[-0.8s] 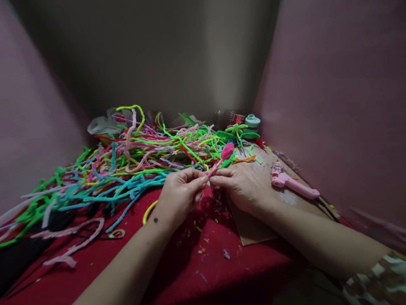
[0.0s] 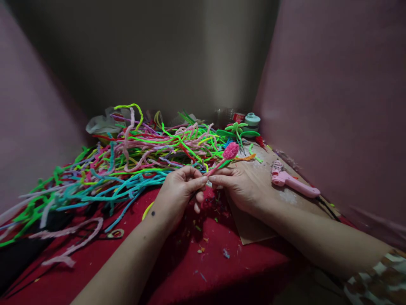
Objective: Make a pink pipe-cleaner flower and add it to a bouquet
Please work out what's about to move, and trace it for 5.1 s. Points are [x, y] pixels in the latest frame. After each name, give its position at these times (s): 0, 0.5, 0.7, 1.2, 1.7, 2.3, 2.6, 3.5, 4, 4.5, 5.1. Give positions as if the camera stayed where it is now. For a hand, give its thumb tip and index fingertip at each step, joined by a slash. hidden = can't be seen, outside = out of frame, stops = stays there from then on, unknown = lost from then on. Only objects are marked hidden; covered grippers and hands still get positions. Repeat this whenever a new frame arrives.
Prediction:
left hand: [209, 178]/[203, 181] [207, 181]/[207, 183] [204, 181]/[205, 185] [205, 178]/[207, 183] [210, 179]/[207, 188] [201, 180]/[205, 183] [201, 177]/[204, 180] [210, 177]/[207, 186] [202, 178]/[206, 180] [206, 178]/[207, 184] [211, 176]/[210, 184]
right hand: [211, 182]/[207, 184] [210, 177]/[211, 180] [206, 178]/[215, 187] [209, 179]/[204, 180] [208, 179]/[205, 179] [209, 177]/[213, 185] [210, 181]/[207, 181] [210, 177]/[208, 180] [211, 176]/[213, 184] [208, 182]/[206, 177] [210, 181]/[204, 177]

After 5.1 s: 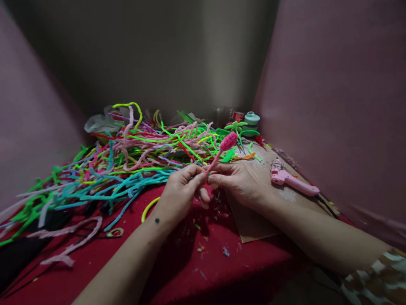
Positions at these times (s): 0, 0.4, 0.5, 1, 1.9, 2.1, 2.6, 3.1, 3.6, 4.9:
pink pipe-cleaner flower: [221, 151] [223, 152] [226, 154] [224, 154] [223, 153] [227, 154] [226, 155] [225, 149] [281, 99] [236, 137]
green pipe-cleaner leaf: [228, 156] [228, 156] [228, 156] [228, 156] [228, 156] [228, 156] [228, 156] [228, 156] [232, 158] [203, 135]
small roll of floral tape: [216, 185] [216, 185] [216, 184] [208, 183] [215, 185] [216, 183] [229, 171] [245, 157] [262, 141] [229, 171]
left hand: [210, 175]/[209, 182] [212, 179]/[209, 179] [208, 180]/[207, 174] [202, 176]/[206, 180] [210, 177]/[209, 186] [208, 179]/[206, 176] [208, 177]/[208, 182] [212, 175]/[212, 187] [220, 165]/[219, 171] [212, 162]/[204, 166]
right hand: [210, 180]/[204, 176] [212, 177]/[209, 176] [211, 177]/[211, 179] [210, 179]/[207, 180] [210, 176]/[212, 182] [211, 175]/[214, 181] [209, 178]/[207, 179] [212, 176]/[209, 177] [257, 128]/[256, 130] [222, 163]/[217, 163]

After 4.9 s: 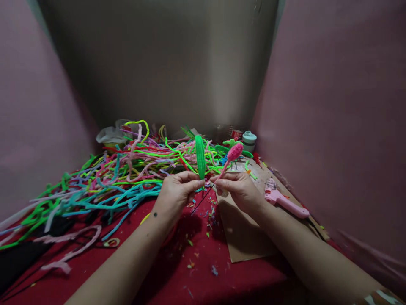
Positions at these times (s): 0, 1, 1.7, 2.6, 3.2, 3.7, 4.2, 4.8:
pink pipe-cleaner flower: [229, 159] [220, 161] [225, 164] [221, 164] [224, 164] [223, 165] [227, 165] [231, 170]
green pipe-cleaner leaf: [200, 157] [209, 161] [215, 160] [210, 164] [217, 162] [216, 163] [220, 164] [229, 180]
small roll of floral tape: [221, 190] [216, 197] hidden hidden hidden hidden hidden hidden
left hand: [207, 181]/[200, 184] [206, 190]/[210, 191] [208, 190]/[210, 191] [211, 190]/[206, 191] [210, 188]/[209, 188] [209, 191]/[214, 194] [209, 187]/[209, 188] [212, 199]/[209, 197]
right hand: [216, 182]/[212, 181] [211, 188]/[210, 191] [213, 187]/[211, 192] [212, 188]/[206, 186] [212, 189]/[207, 182] [213, 186]/[212, 193] [212, 189]/[210, 184] [213, 197]/[210, 186]

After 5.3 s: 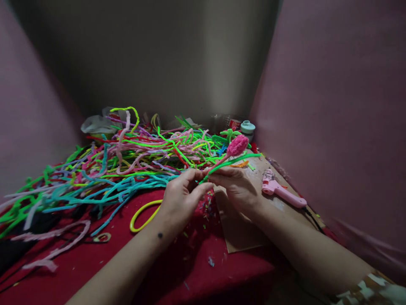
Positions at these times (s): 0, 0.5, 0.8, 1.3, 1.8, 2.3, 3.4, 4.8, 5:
pink pipe-cleaner flower: [229, 154] [228, 151] [230, 150] [234, 153] [227, 153] [224, 153] [223, 155] [222, 147] [224, 150]
green pipe-cleaner leaf: [230, 162] [232, 159] [236, 159] [232, 162] [221, 154] [215, 152] [222, 163] [224, 155] [216, 152]
left hand: [210, 183]/[207, 184] [204, 179]/[205, 187] [211, 183]/[203, 192] [209, 184]/[207, 183] [209, 184]/[204, 194] [208, 184]/[206, 182] [209, 185]/[206, 197] [207, 179]/[206, 183] [206, 179]/[204, 190]
right hand: [209, 177]/[205, 170] [209, 180]/[203, 170] [210, 180]/[207, 172] [211, 176]/[204, 171] [209, 184]/[205, 175] [209, 176]/[204, 171] [208, 184]/[204, 178] [208, 180]/[201, 173] [208, 177]/[202, 170]

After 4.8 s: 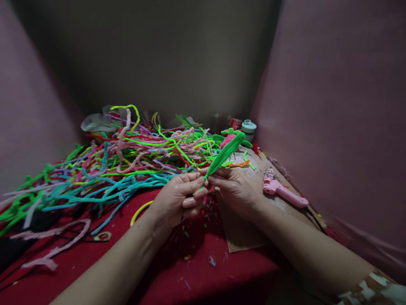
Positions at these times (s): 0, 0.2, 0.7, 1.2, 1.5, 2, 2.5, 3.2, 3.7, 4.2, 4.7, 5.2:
pink pipe-cleaner flower: [224, 146] [226, 149] [223, 152] [224, 150] [224, 153] [220, 152] [225, 153] [223, 150] [225, 151] [223, 144] [233, 144] [223, 150]
green pipe-cleaner leaf: [225, 153] [217, 151] [216, 152] [216, 151] [216, 155] [213, 157] [216, 160] [229, 153] [230, 157] [225, 153] [223, 151] [216, 151]
left hand: [208, 178]/[208, 183] [207, 178]/[205, 189] [205, 178]/[202, 189] [209, 179]/[202, 188] [207, 183]/[205, 191] [206, 182]/[205, 184] [207, 179]/[205, 187] [210, 178]/[207, 189] [206, 181]/[207, 185] [209, 179]/[206, 187] [210, 178]/[206, 185] [211, 183]/[210, 185]
right hand: [209, 179]/[202, 172] [209, 176]/[203, 169] [209, 177]/[202, 171] [210, 180]/[206, 172] [210, 185]/[208, 180] [208, 180]/[204, 178] [211, 179]/[207, 175] [210, 177]/[205, 174] [210, 177]/[203, 174] [210, 175]/[202, 171] [210, 180]/[209, 174] [212, 176]/[209, 172]

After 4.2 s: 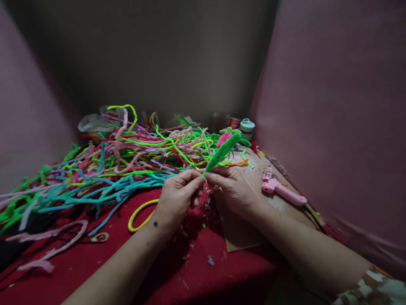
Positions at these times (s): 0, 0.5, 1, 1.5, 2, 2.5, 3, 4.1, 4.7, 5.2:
pink pipe-cleaner flower: [221, 143] [231, 142] [220, 149] [221, 149] [224, 150] [224, 152] [225, 152] [225, 150] [228, 148] [231, 147]
green pipe-cleaner leaf: [223, 152] [220, 150] [213, 150] [214, 150] [216, 151] [216, 151] [217, 159] [228, 156] [226, 156] [221, 151]
left hand: [207, 178]/[204, 186] [207, 177]/[204, 185] [209, 182]/[208, 185] [206, 178]/[203, 185] [209, 181]/[208, 185] [201, 179]/[204, 184] [207, 179]/[205, 188] [207, 178]/[204, 188] [201, 185]/[205, 186] [205, 179]/[203, 189]
right hand: [208, 175]/[199, 170] [208, 179]/[206, 173] [210, 175]/[206, 171] [208, 177]/[203, 171] [208, 182]/[204, 172] [207, 178]/[204, 177] [207, 180]/[201, 170] [207, 179]/[202, 177] [205, 177]/[205, 185] [207, 180]/[205, 185]

